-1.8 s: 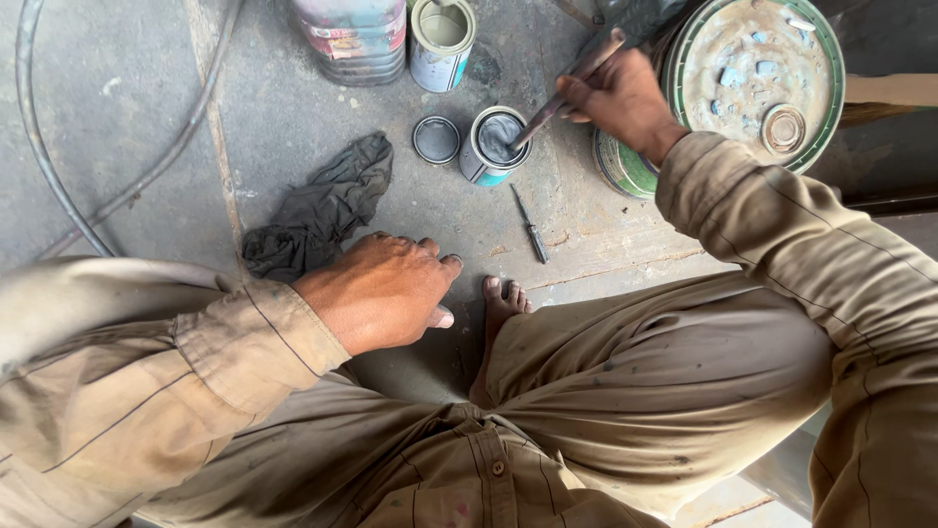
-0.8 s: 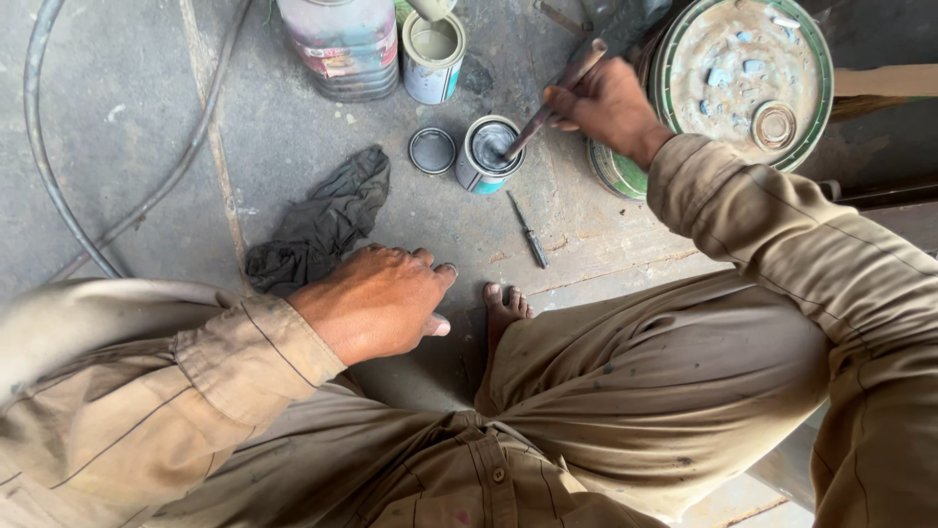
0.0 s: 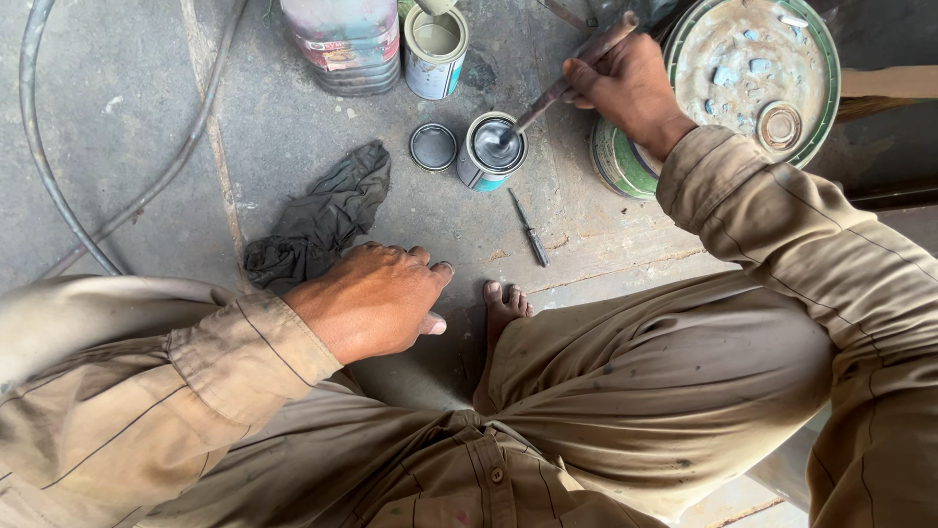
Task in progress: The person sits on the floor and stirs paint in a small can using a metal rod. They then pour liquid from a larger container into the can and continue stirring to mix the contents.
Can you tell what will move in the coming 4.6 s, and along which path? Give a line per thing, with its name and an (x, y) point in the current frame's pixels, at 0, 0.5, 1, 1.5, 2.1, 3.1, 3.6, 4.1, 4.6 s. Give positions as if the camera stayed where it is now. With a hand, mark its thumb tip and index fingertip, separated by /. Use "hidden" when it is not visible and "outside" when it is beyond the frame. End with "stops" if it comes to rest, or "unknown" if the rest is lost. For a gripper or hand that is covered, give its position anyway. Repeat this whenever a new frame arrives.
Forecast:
rusty metal rod: (569, 79) (565, 87) (562, 94) (559, 99) (568, 82) (569, 93) (558, 102) (561, 95) (570, 86)
right hand: (569, 69)/(568, 79) (563, 81)/(563, 91) (555, 90)/(556, 93) (554, 88)/(553, 96) (568, 70)/(564, 77) (562, 92)/(562, 95) (553, 95)/(554, 101) (561, 89)/(558, 98) (567, 77)/(565, 87)

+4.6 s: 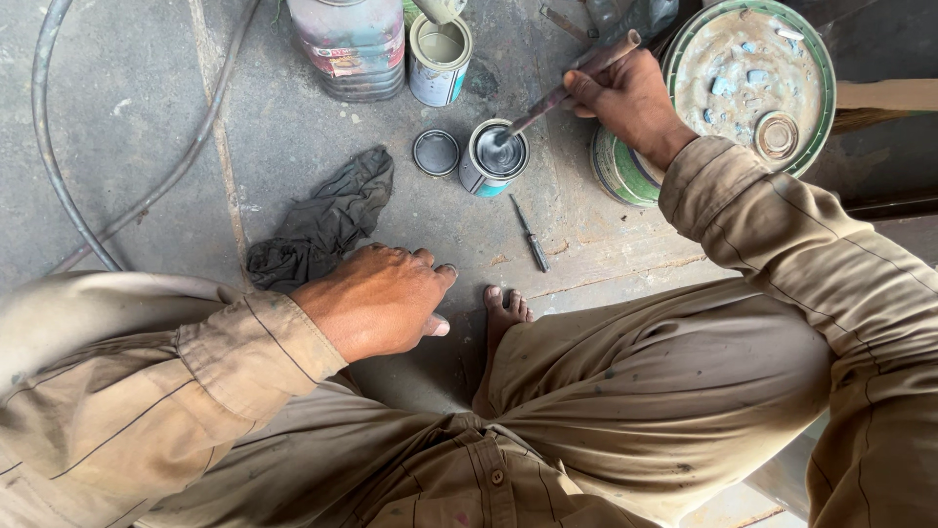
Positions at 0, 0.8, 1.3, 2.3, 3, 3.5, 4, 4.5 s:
rusty metal rod: (569, 88) (564, 96) (564, 100) (559, 117) (530, 95) hidden hidden hidden
left hand: (440, 331)/(436, 285) (439, 333)/(434, 289) (443, 331)/(437, 288) (433, 339)/(439, 281) (548, 344)/(554, 298) (526, 356)/(528, 317) (517, 351)/(521, 308) (447, 335)/(456, 271)
right hand: (565, 79)/(563, 89) (560, 91)/(557, 98) (558, 96)/(558, 102) (559, 117)/(569, 113) (530, 78)/(534, 83) (516, 150)/(530, 147) (555, 158)/(561, 155) (569, 107)/(559, 105)

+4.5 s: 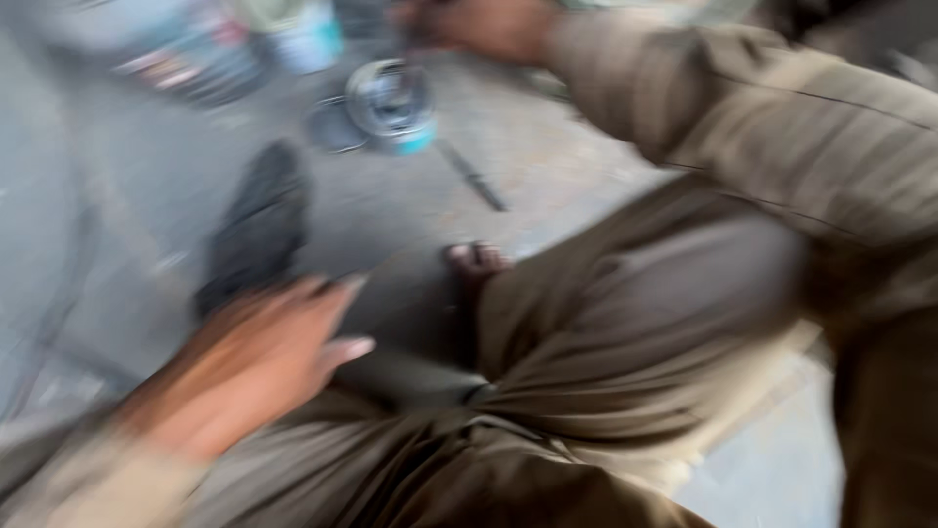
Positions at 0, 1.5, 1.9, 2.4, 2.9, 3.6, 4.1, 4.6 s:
rusty metal rod: hidden (380, 54) (377, 50) (375, 42) (371, 47) (387, 53) (386, 53) (378, 23)
left hand: (358, 344)/(352, 268) (367, 365)/(343, 324) stops
right hand: (410, 21)/(406, 23) (370, 52)/(376, 55) (368, 55)/(381, 55) (366, 43)/(373, 51) (362, 52)/(371, 59) (380, 52)/(395, 62) (373, 53)/(384, 60) (366, 9)/(378, 21)

